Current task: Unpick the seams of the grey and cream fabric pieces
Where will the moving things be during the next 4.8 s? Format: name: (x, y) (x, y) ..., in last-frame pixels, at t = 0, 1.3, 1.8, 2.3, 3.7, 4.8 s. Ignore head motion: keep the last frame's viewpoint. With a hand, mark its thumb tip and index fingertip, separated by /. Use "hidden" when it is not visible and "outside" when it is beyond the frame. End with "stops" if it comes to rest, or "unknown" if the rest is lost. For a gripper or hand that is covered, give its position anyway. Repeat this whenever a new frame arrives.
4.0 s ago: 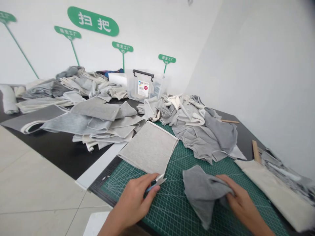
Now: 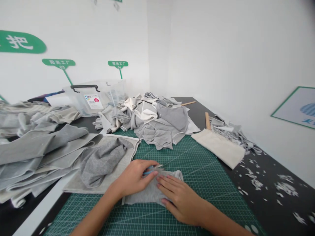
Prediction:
blue-handled thread snips: (153, 170) (153, 176) (152, 176) (149, 178) (152, 175) (152, 171)
left hand: (156, 172)/(160, 165) (153, 180)/(155, 177) (152, 180)/(153, 179) (152, 180)/(154, 174) (154, 181)/(155, 173) (150, 177)/(151, 176)
right hand: (163, 203)/(155, 187) (173, 176)/(167, 172) (180, 184)/(166, 182) (182, 188)/(182, 187) (172, 182)/(171, 184) (209, 167)/(208, 161)

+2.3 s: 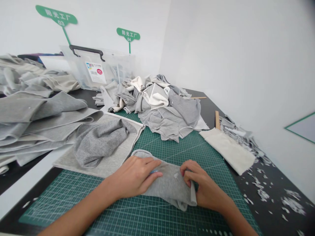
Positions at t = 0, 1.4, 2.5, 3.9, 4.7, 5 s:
blue-handled thread snips: (156, 170) (159, 168) (159, 164) (162, 177) (168, 180) (163, 173)
left hand: (161, 174)/(162, 166) (162, 175)/(162, 166) (158, 170)/(157, 168) (163, 185)/(165, 175) (163, 189)/(169, 180) (160, 182)/(166, 171)
right hand: (190, 187)/(193, 187) (180, 179)/(178, 181) (234, 174)/(231, 166) (175, 163)/(171, 160) (173, 180)/(176, 184) (175, 177)/(170, 178)

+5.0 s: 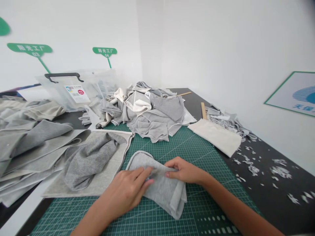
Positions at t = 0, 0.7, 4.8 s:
blue-handled thread snips: (151, 175) (132, 174) (90, 199)
light grey hemmed fabric piece: (158, 182) (156, 181) (89, 154)
left hand: (148, 184)/(153, 172) (130, 179)/(133, 168) (105, 197)/(106, 180)
right hand: (164, 176)/(161, 178) (165, 176)/(161, 178) (156, 203)/(143, 199)

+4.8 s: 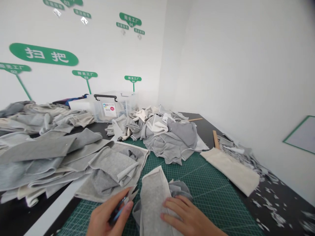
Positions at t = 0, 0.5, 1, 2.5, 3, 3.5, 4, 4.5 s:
blue-handled thread snips: (125, 203) (153, 189) (151, 189) (152, 191) stops
grey and cream fabric piece: (155, 200) (165, 200) (164, 200) (164, 202) (164, 203) (162, 207) (155, 211) (154, 214)
left hand: (136, 203)/(136, 189) (158, 193)/(159, 182) (153, 194)/(155, 181) (151, 199)/(155, 186) (152, 201)/(155, 188) (151, 199)/(155, 184) (151, 199)/(154, 189) (151, 198)/(154, 189)
right hand: (173, 225)/(162, 217) (189, 234)/(174, 208) (197, 204)/(187, 197) (195, 193)/(187, 189) (195, 191)/(187, 187) (183, 204)/(179, 198) (158, 222)/(156, 215) (168, 208)/(164, 213)

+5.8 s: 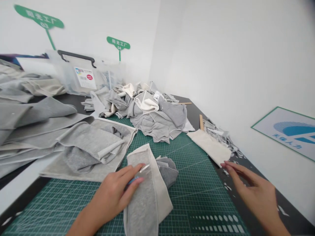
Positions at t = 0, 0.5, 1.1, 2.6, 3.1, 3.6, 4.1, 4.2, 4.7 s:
blue-handled thread snips: (139, 173) (140, 174) (143, 178) (140, 187) (140, 185) (135, 190) (138, 188) (137, 187) (133, 191)
grey and cream fabric piece: (146, 191) (146, 194) (148, 188) (148, 201) (148, 203) (146, 206) stops
left hand: (139, 181)/(144, 166) (139, 181)/(146, 167) (141, 185)/(148, 173) (138, 194)/(144, 183) (137, 195)/(141, 183) (137, 196)/(141, 183) (136, 198)/(141, 184) stops
right hand: (227, 169)/(225, 164) (162, 165)/(157, 159) (150, 170)/(144, 163) (150, 170)/(143, 165) (150, 173)/(144, 167) stops

